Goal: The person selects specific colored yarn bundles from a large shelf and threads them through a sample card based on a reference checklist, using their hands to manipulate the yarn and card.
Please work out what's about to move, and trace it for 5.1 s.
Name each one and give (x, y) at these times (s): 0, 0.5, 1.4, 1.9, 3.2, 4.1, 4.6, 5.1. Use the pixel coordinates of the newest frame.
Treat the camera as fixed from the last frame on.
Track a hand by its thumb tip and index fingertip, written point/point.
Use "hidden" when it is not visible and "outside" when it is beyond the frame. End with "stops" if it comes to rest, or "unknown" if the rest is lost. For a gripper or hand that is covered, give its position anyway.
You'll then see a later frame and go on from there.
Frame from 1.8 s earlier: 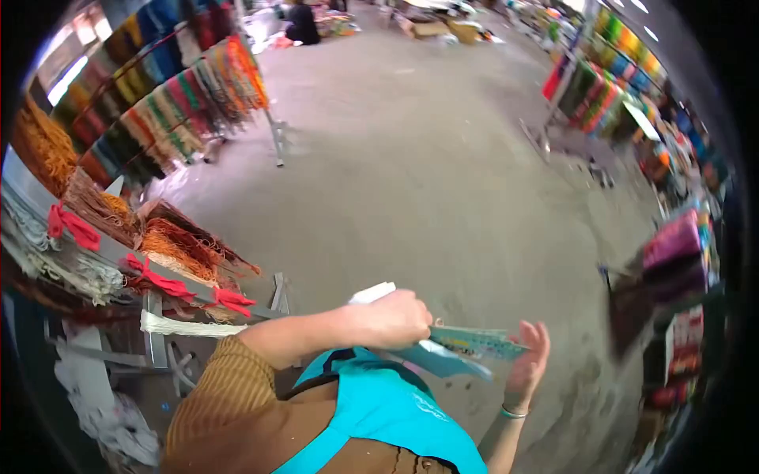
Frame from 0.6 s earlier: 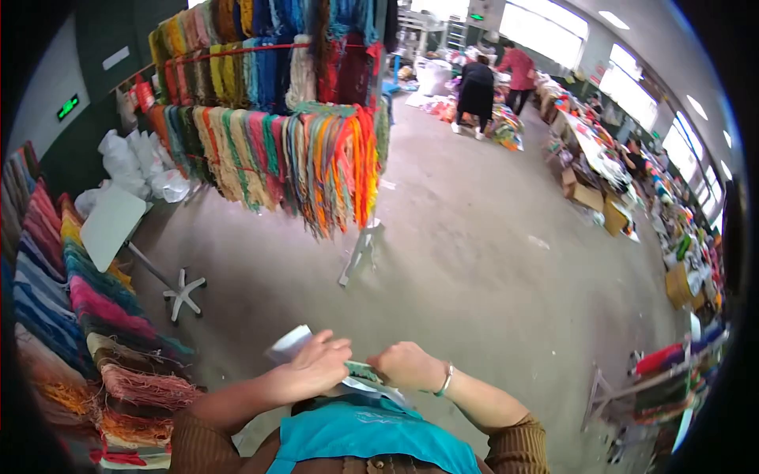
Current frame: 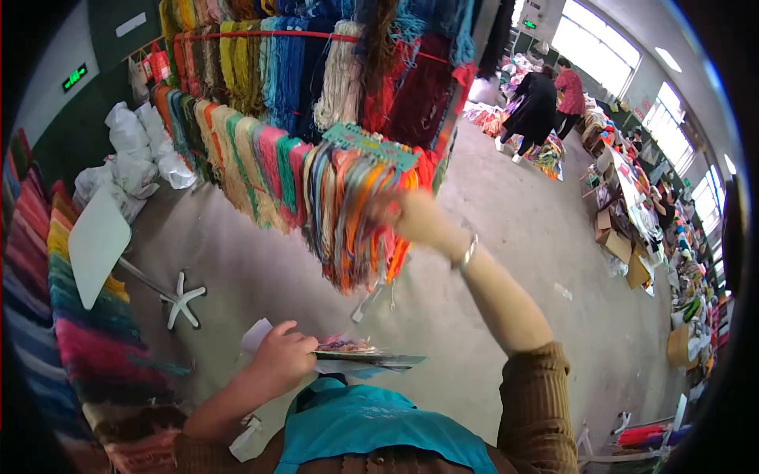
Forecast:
white paper checklist: (259, 339) (257, 251) (337, 260) (490, 315) (571, 209) (620, 222) (649, 247) (670, 276)
teal sample card with multicolored yarn: (370, 149) (368, 146) (412, 209) (561, 355) (578, 227) (621, 236) (648, 262) (667, 307)
teal perforated sample card: (365, 357) (339, 272) (399, 305) (518, 386) hidden hidden hidden hidden
left hand: (307, 363)/(302, 365) (290, 273)/(286, 274) (355, 282)/(364, 276) (493, 353)/(490, 351) (576, 224)/(575, 226) (621, 232)/(620, 233) (648, 252)/(648, 254) (670, 266)/(670, 266)
right hand: (377, 213)/(375, 207) (365, 142)/(395, 150) (469, 240)/(462, 205) (570, 380)/(573, 376) (578, 238)/(580, 247) (620, 242)/(619, 247) (647, 261)/(647, 267) (668, 306)/(668, 311)

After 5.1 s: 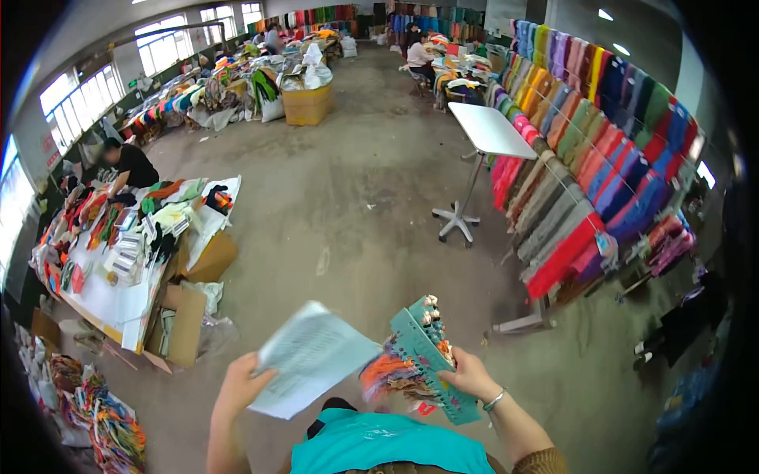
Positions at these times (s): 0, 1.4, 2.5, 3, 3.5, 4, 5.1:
white paper checklist: (311, 358) hidden (328, 104) (344, 69) (337, 79) (326, 69) (299, 54)
teal sample card with multicolored yarn: (429, 359) (405, 109) (383, 67) (378, 57) (365, 54) (353, 46) (320, 44)
left hand: (273, 374)/(271, 366) (305, 164)/(298, 159) (330, 103)/(328, 105) (348, 69)/(346, 70) (338, 78)/(336, 80) (329, 69)/(328, 70) (297, 53)/(297, 55)
right hand: (439, 374)/(449, 361) (408, 110)/(414, 109) (384, 66)/(388, 66) (378, 57)/(381, 57) (367, 53)/(369, 53) (354, 45)/(357, 46) (321, 44)/(321, 43)

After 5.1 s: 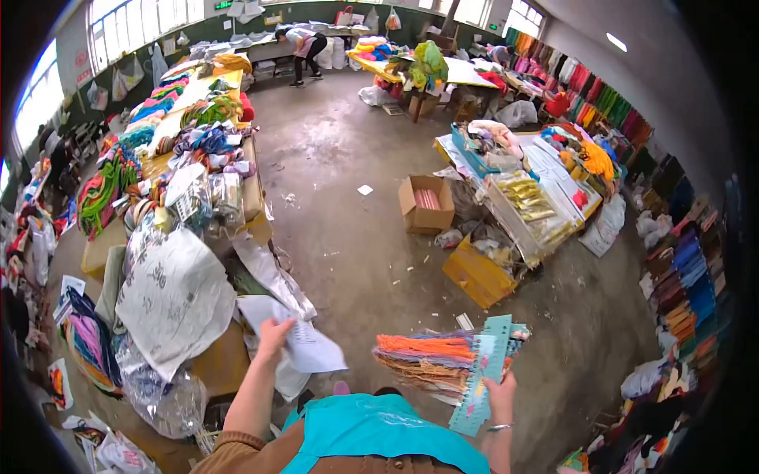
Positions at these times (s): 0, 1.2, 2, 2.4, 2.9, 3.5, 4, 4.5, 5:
white paper checklist: (296, 338) (279, 124) (252, 76) (225, 76) (213, 65) (205, 72) (190, 82) (190, 99) (188, 90)
teal sample card with multicolored yarn: (480, 373) (392, 120) (320, 63) (274, 26) (222, 25) (177, 88) (204, 113) stops
left hand: (290, 321)/(290, 324) (284, 119)/(278, 124) (249, 74)/(246, 76) (220, 74)/(217, 76) (210, 60)/(206, 65) (203, 67)/(200, 72) (190, 78)/(188, 83) (188, 99)/(181, 100) (188, 87)/(184, 93)
right hand: (485, 380)/(493, 370) (384, 102)/(385, 99) (316, 48)/(314, 47) (273, 23)/(271, 22) (219, 14)/(218, 15) (188, 58)/(184, 60) (202, 88)/(201, 91) (201, 87)/(201, 89) (198, 83)/(199, 84)

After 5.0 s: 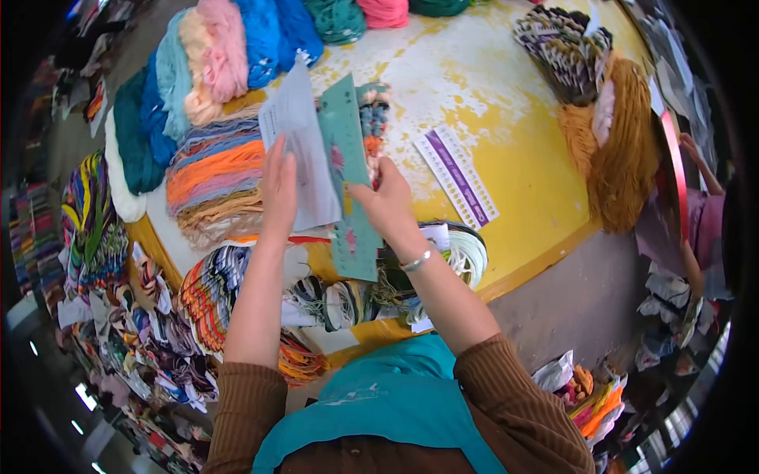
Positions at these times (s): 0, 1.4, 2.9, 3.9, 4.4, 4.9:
teal sample card with multicolored yarn: (349, 178) (252, 177) (252, 177) hidden hidden hidden
white and purple perforated card: (457, 178) (457, 178) (245, 434) (217, 461) (211, 472) (206, 472)
left hand: (292, 156)/(283, 137) (281, 328)/(288, 322) outside outside outside outside
right hand: (353, 188)/(370, 177) (313, 205)/(306, 181) (262, 445)/(261, 442) (218, 463)/(218, 463) (210, 472)/(211, 473) (202, 471)/(204, 472)

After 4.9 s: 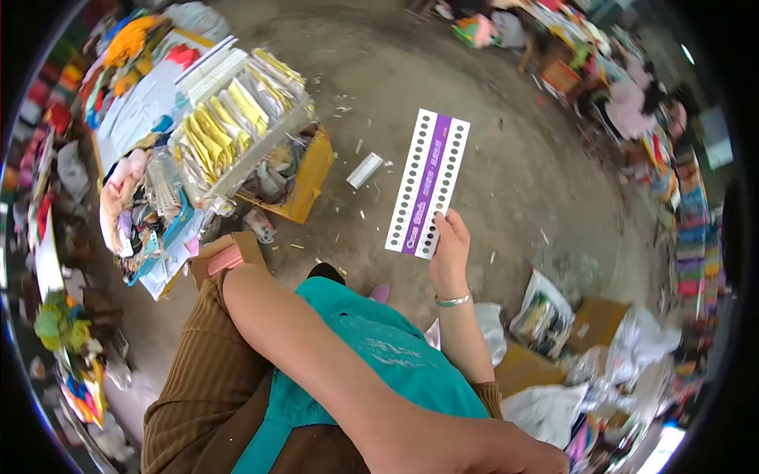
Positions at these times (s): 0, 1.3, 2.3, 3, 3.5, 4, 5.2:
white and purple perforated card: (428, 184) outside (258, 6) (207, 25) (217, 21) (223, 31) (218, 51)
left hand: outside outside (232, 26)/(234, 31) (213, 29)/(213, 32) (202, 34)/(202, 36) (199, 57)/(194, 60) (199, 63)/(197, 69)
right hand: (439, 216)/(431, 209) outside outside (216, 16)/(216, 18) (209, 15)/(205, 18) (215, 27)/(216, 30) (211, 48)/(214, 47)

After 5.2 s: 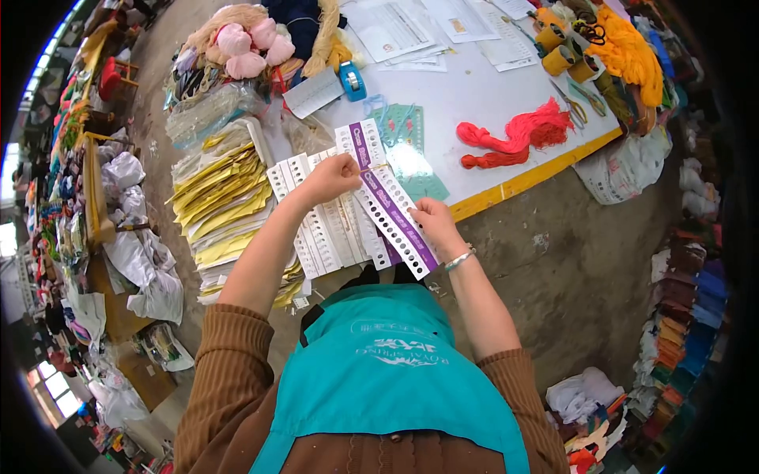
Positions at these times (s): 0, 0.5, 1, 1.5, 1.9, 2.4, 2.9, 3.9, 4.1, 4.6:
white and purple perforated card: (397, 222) (392, 221) (392, 221) (382, 214) (373, 204) (370, 185) (379, 197) stops
left hand: (358, 185)/(354, 177) (353, 196)/(361, 178) (352, 199)/(364, 182) (354, 191)/(359, 179) (370, 193)/(365, 184) (376, 189)/(372, 188) (382, 173)/(385, 166) (503, 235)/(499, 231) (504, 246)/(499, 242) (509, 177)/(503, 179)
right hand: (409, 211)/(409, 216) (408, 213)/(404, 215) (405, 212)/(403, 215) (397, 212)/(394, 216) (390, 205)/(391, 209) (387, 183)/(387, 184) (308, 253)/(314, 247) (511, 276)/(514, 274) (535, 276)/(536, 281) (531, 293)/(528, 292)

